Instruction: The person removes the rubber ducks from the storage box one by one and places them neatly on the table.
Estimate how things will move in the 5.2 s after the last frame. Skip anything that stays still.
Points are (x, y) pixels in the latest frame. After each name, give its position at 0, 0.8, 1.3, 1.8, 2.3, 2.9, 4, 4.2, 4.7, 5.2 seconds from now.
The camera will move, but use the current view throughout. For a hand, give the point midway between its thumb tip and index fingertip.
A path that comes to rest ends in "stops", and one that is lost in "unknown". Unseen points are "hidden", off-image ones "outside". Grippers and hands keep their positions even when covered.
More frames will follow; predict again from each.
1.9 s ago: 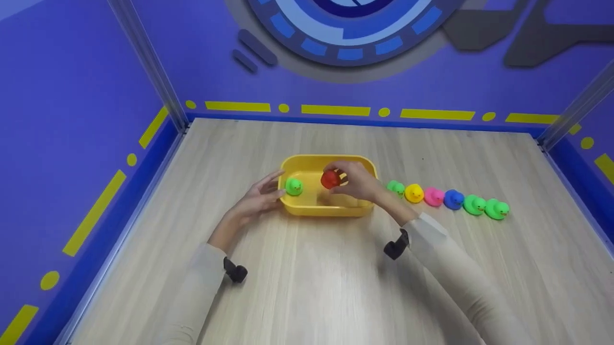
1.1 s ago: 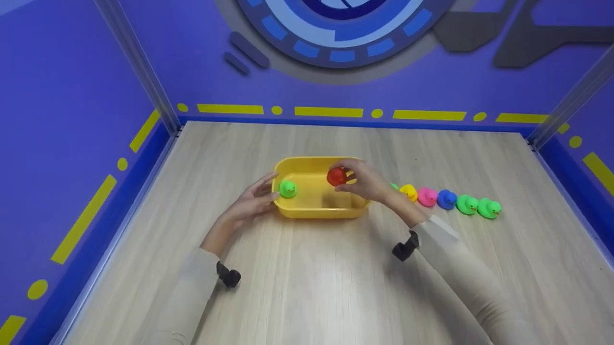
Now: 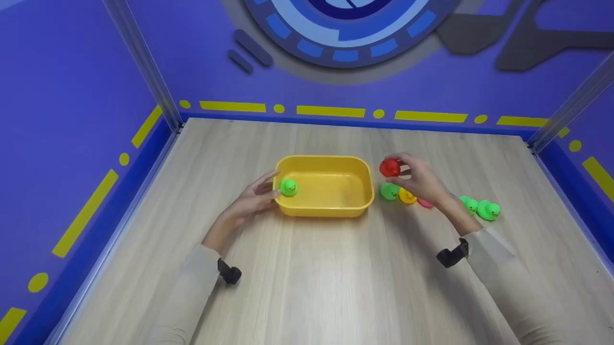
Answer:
red rubber duck: (390, 168) (422, 172) (443, 177) (458, 182) (470, 185) (486, 188) (513, 209) (513, 212) stops
right hand: (389, 174) (422, 178) (442, 183) (459, 187) (472, 191) (488, 194) (512, 215) (511, 217) (507, 221) (505, 218)

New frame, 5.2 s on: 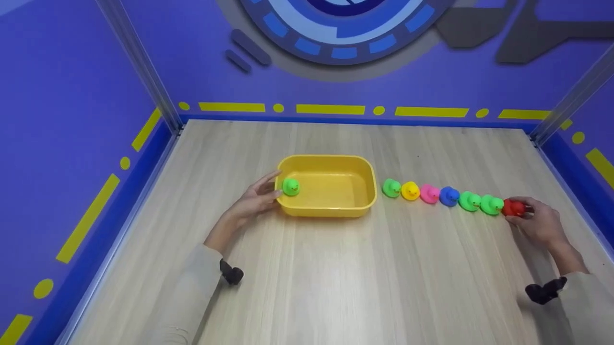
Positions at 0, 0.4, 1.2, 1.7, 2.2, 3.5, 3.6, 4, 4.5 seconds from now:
right hand: (509, 213) (512, 210) (496, 189) (458, 174) (419, 164) (343, 171) (337, 174) (317, 183) (298, 188)

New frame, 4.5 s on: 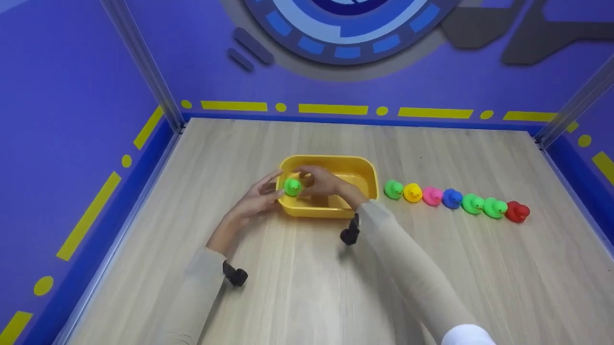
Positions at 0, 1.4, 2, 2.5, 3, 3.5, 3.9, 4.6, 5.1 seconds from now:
green rubber duck: (293, 187) (314, 184) (329, 188) (332, 185) (339, 178) (348, 177) (365, 173) (383, 177) (397, 175)
right hand: (300, 188) (316, 191) (330, 194) (333, 190) (339, 184) (348, 183) (364, 179) (383, 183) (400, 179)

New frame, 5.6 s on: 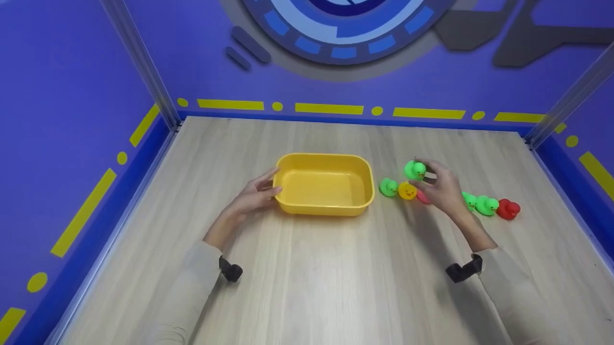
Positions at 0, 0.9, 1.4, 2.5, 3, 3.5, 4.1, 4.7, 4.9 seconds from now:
green rubber duck: (414, 171) (461, 174) (481, 180) (512, 199) (526, 204) (534, 207) (537, 214) (529, 214) (530, 213)
right hand: (415, 174) (461, 178) (483, 184) (513, 201) (526, 207) (535, 209) (536, 216) stops

